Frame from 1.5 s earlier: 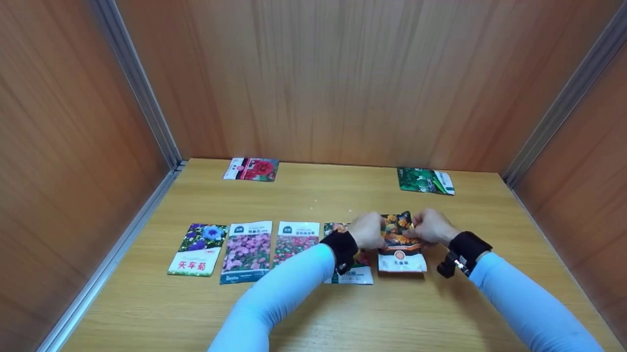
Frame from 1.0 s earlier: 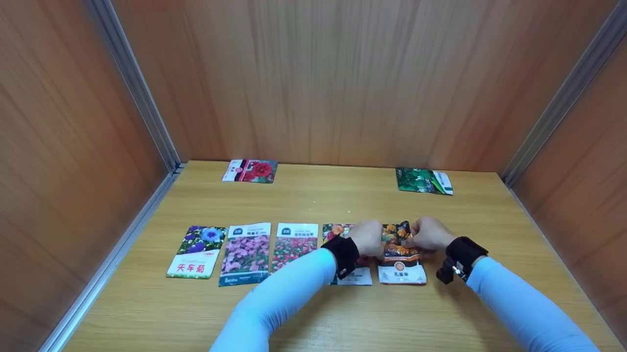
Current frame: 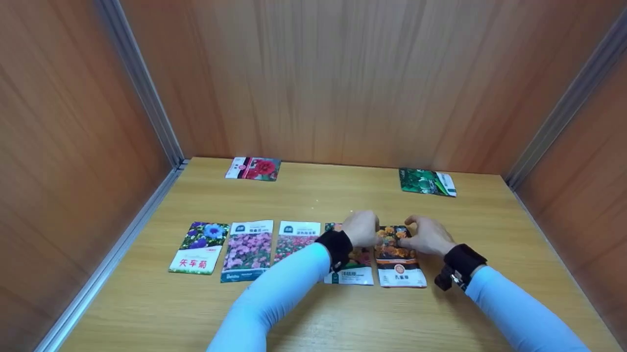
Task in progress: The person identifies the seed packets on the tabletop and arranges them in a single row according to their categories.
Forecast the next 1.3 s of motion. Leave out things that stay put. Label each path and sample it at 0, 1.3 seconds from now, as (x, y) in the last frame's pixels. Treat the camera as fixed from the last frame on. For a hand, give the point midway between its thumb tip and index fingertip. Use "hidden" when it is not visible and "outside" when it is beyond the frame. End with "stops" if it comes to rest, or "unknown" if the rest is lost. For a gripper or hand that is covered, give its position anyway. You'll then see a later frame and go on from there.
left hand: (375, 238) (276, 192)

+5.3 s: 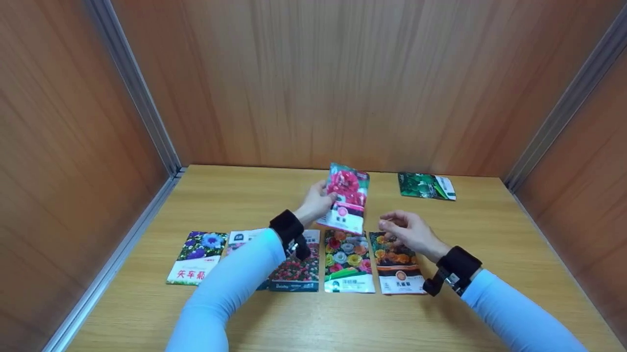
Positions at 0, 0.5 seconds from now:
red-pink flower seed packet: (345, 198) (374, 213)
left hand: (331, 189) (361, 202)
right hand: (377, 221) (387, 210)

